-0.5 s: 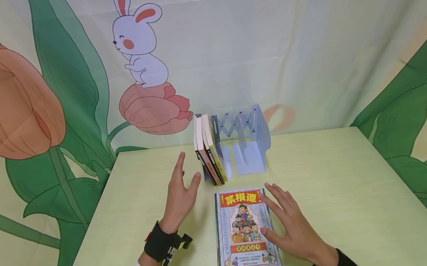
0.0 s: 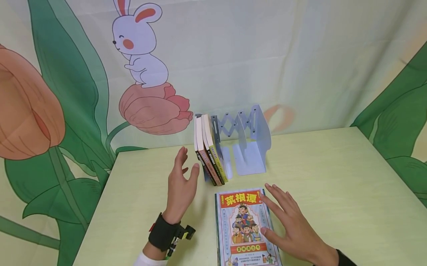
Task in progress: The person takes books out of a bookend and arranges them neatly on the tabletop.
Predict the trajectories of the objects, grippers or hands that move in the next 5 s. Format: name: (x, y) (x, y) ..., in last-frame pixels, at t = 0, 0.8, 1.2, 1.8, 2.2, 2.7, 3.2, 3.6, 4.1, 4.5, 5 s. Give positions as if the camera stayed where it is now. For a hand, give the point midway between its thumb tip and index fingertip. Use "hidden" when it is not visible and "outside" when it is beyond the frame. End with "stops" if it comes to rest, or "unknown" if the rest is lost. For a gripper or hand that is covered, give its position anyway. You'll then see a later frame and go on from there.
left hand: (189, 152) (189, 149) (191, 148) (194, 148) (195, 148) (196, 148) (196, 147) stops

